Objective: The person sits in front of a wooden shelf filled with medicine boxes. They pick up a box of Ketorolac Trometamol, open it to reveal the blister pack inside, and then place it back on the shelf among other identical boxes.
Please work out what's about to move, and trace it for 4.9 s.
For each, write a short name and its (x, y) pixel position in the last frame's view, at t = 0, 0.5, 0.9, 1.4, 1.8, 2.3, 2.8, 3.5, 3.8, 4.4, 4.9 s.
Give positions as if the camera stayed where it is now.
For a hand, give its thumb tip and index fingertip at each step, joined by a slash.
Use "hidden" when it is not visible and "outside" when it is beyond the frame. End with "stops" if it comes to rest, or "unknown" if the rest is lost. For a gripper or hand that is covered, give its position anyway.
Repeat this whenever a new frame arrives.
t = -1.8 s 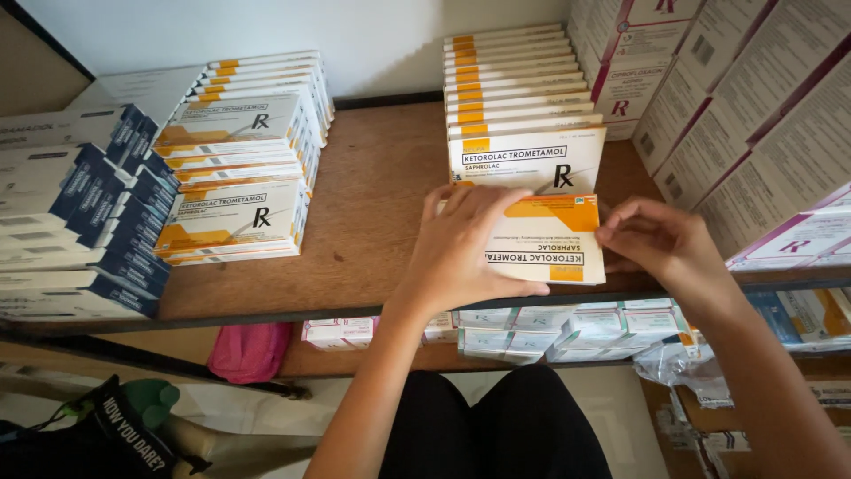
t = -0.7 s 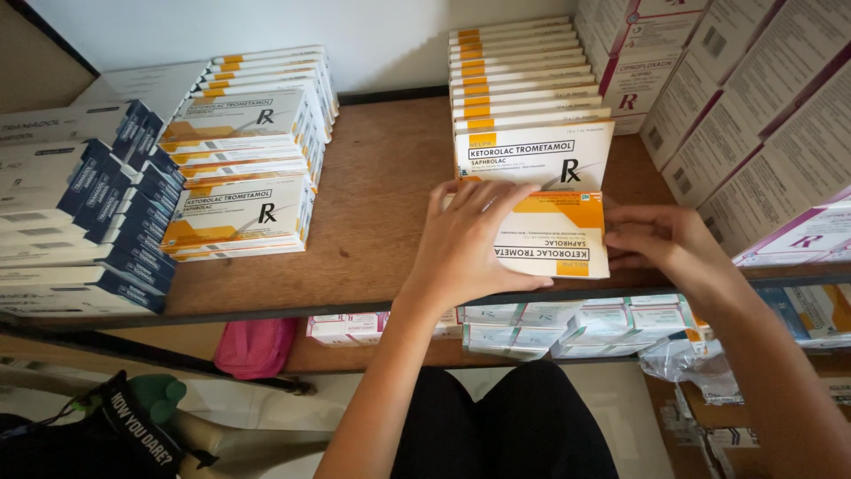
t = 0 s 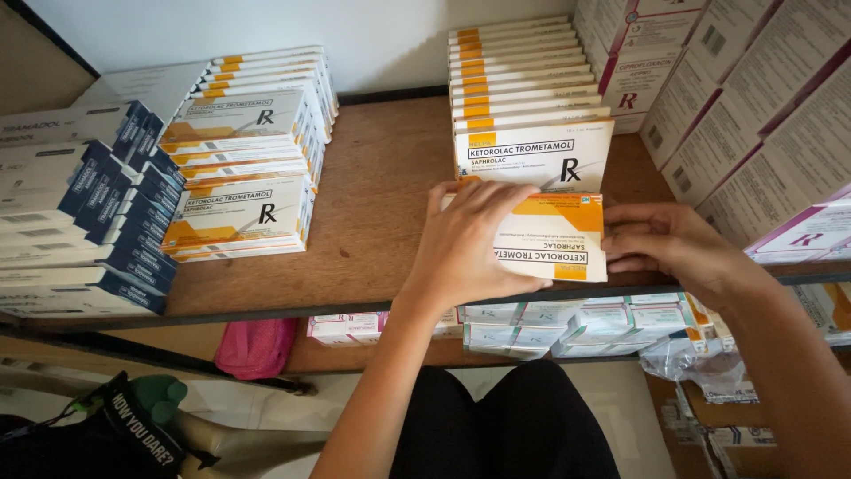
left hand: (539, 286)/(533, 188) (538, 285)/(532, 186) (549, 283)/(539, 180) (573, 279)/(568, 185) stops
right hand: (605, 239)/(590, 233) (605, 241)/(594, 235) (611, 235)/(597, 232) (617, 207)/(598, 221) (616, 216)/(603, 213) (614, 225)/(598, 214) (609, 220)/(600, 211) (619, 219)/(600, 214) (612, 213)/(600, 212) (617, 209)/(600, 212) (617, 211)/(604, 205)

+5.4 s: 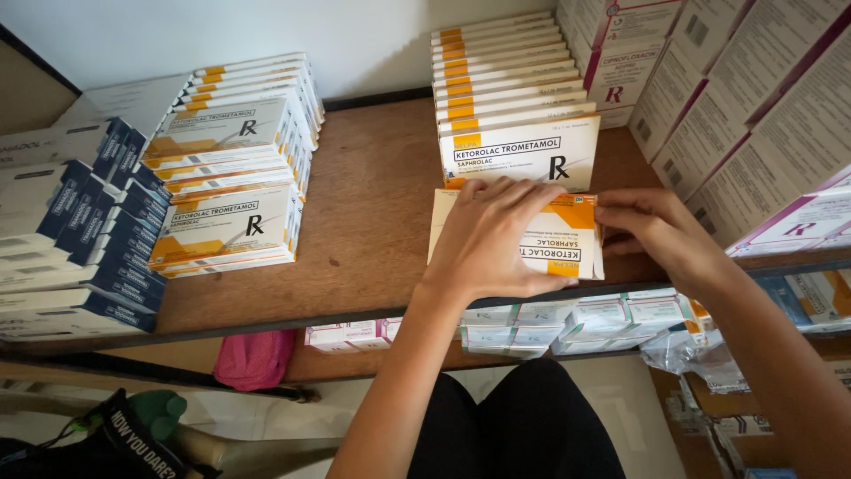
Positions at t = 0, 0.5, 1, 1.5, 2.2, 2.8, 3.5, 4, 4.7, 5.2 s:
left hand: (568, 282)/(560, 189) (570, 281)/(561, 190) (567, 282)/(561, 191) (566, 283)/(556, 187) (560, 277)/(548, 179) (567, 272)/(539, 175) (563, 274)/(542, 180) (560, 273)/(542, 181) (561, 282)/(546, 177) (529, 244)/(493, 186)
right hand: (605, 210)/(595, 201) (601, 221)/(585, 216) (602, 216)/(590, 212) (606, 211)/(587, 213) (600, 240)/(585, 194) (612, 245)/(600, 247) (588, 235)/(591, 212) (586, 234)/(585, 189) (584, 249)/(587, 199) (587, 247)/(588, 218)

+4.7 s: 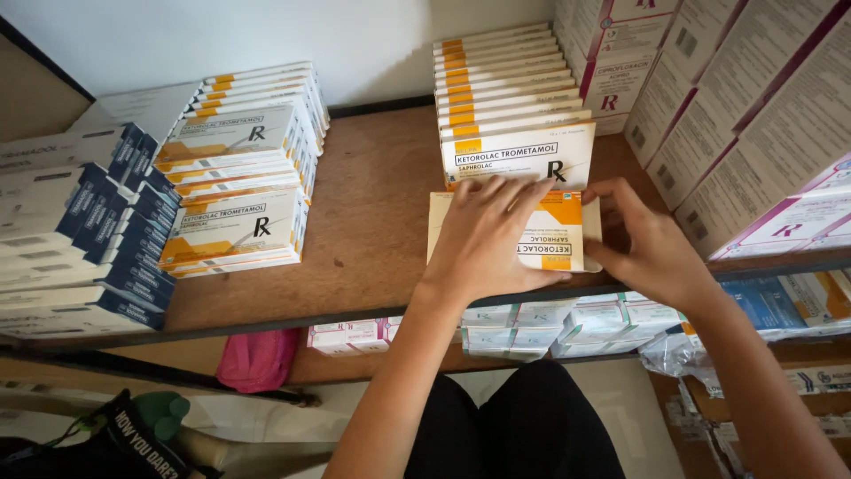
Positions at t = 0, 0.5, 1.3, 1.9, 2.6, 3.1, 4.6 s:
white and orange Ketorolac box: (507, 232) (511, 239) (525, 235) (516, 227) (511, 225) (513, 226) (500, 220)
left hand: (563, 280)/(548, 177) (532, 242)/(496, 186) (459, 227)/(440, 198) (452, 226)/(440, 191) (449, 224)/(436, 192) (449, 224)/(437, 191) (436, 219)/(426, 183)
right hand: (585, 248)/(588, 199) (588, 246)/(589, 218) (605, 219)/(604, 203) (611, 214)/(615, 202) (601, 218)/(595, 209) (594, 225)/(593, 213) (627, 192)/(623, 189)

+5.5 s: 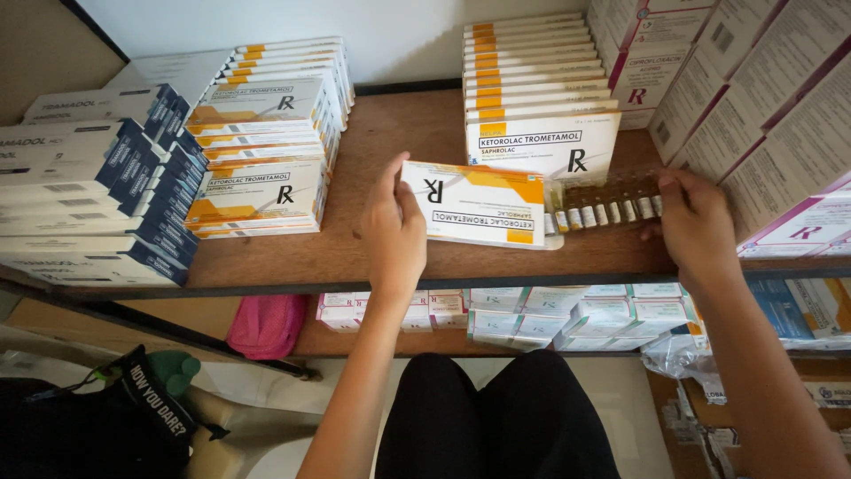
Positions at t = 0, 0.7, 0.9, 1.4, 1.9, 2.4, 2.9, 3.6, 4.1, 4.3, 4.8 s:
white and orange Ketorolac box: (475, 205) (437, 197) (436, 194) (447, 188) (466, 186) (470, 186) (492, 201) (496, 209) (506, 220) stops
blister tray of amber ampoules: (602, 208) (600, 207) (598, 212) (573, 217) (559, 218) (551, 216) hidden hidden hidden hidden hidden
left hand: (401, 186)/(403, 156) (361, 185)/(360, 152) (358, 185)/(359, 155) (372, 181)/(371, 155) (385, 187)/(388, 161) (391, 183)/(393, 163) (415, 191)/(416, 168) (420, 195)/(426, 172) (432, 195)/(439, 173) (439, 197)/(445, 175) (437, 193)/(446, 170)
right hand: (665, 178)/(648, 177) (672, 176)/(655, 177) (665, 178)/(649, 177) (637, 189)/(629, 189) (620, 200)/(623, 195) (617, 203)/(619, 200) (595, 210)/(595, 188) (589, 241)/(575, 212) (599, 258)/(593, 255) (593, 263)/(601, 268) (585, 263)/(588, 263)

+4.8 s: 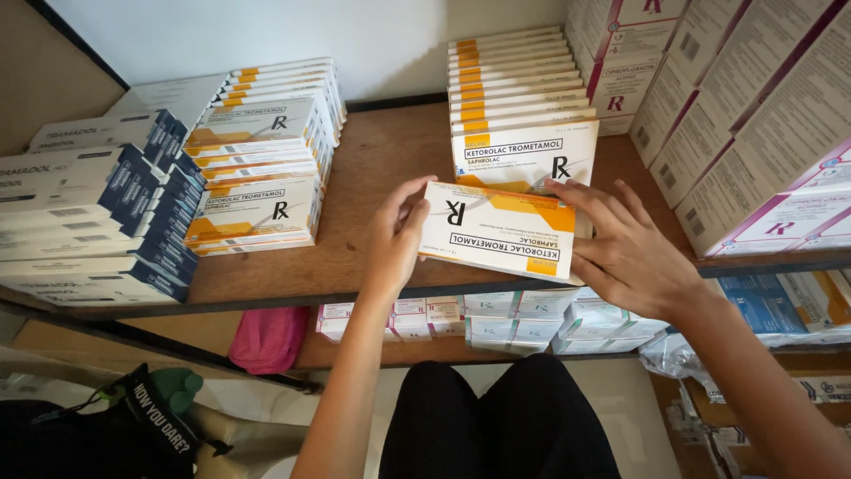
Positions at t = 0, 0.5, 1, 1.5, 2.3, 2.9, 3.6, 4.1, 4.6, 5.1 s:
white and orange Ketorolac box: (499, 230) (495, 230) (492, 226) (488, 219) (488, 214) (490, 208) (486, 211) (483, 214) stops
left hand: (426, 203)/(435, 181) (423, 202)/(429, 180) (421, 203)/(426, 179) (439, 203)/(423, 168) (439, 202)/(421, 166) (438, 201)/(419, 166) (436, 203)/(418, 166) (434, 202)/(418, 170) (435, 203)/(420, 174) (441, 205)/(428, 181)
right hand: (572, 265)/(575, 266) (571, 263)/(568, 252) (573, 251)/(567, 237) (571, 249)/(573, 239) (570, 233)/(575, 192) (589, 216)/(599, 212) (572, 248)/(567, 197) (567, 263)/(561, 221) (567, 261)/(561, 222) (570, 260)/(566, 229)

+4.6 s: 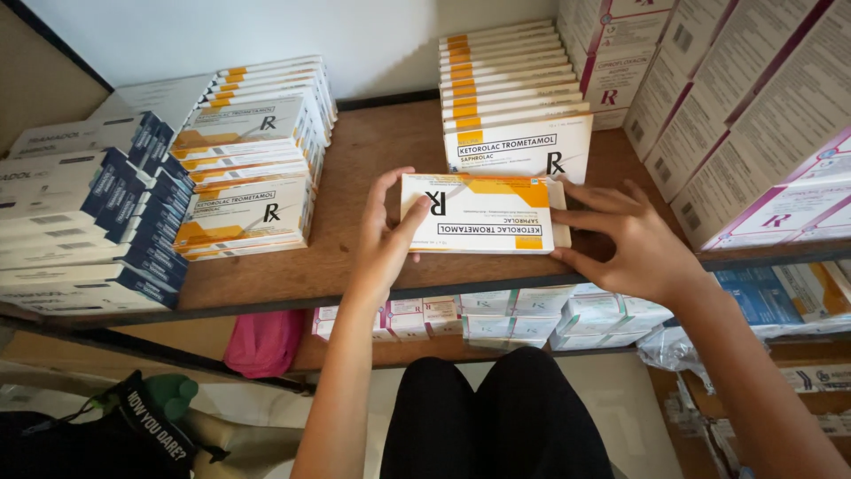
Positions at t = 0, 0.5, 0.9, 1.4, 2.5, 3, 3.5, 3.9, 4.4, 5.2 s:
white and orange Ketorolac box: (476, 214) (482, 216) (481, 216) (482, 217) (479, 214) (480, 200) (481, 196) (479, 194) stops
folded white paper leaflet: hidden hidden hidden hidden hidden hidden hidden hidden (568, 180) (603, 176)
left hand: (427, 201)/(411, 172) (432, 203)/(420, 180) (434, 205)/(421, 181) (434, 207)/(422, 181) (425, 200)/(416, 184) (426, 202)/(407, 167) (425, 198)/(405, 160) (423, 197)/(402, 158) stops
right hand: (561, 258)/(554, 219) (564, 257)/(559, 226) (565, 253)/(560, 224) (568, 247)/(563, 221) (574, 235)/(574, 221) (575, 218)/(574, 194) (563, 204)/(572, 191) (563, 208)/(567, 189) (567, 202)/(581, 197) (576, 199)/(588, 186)

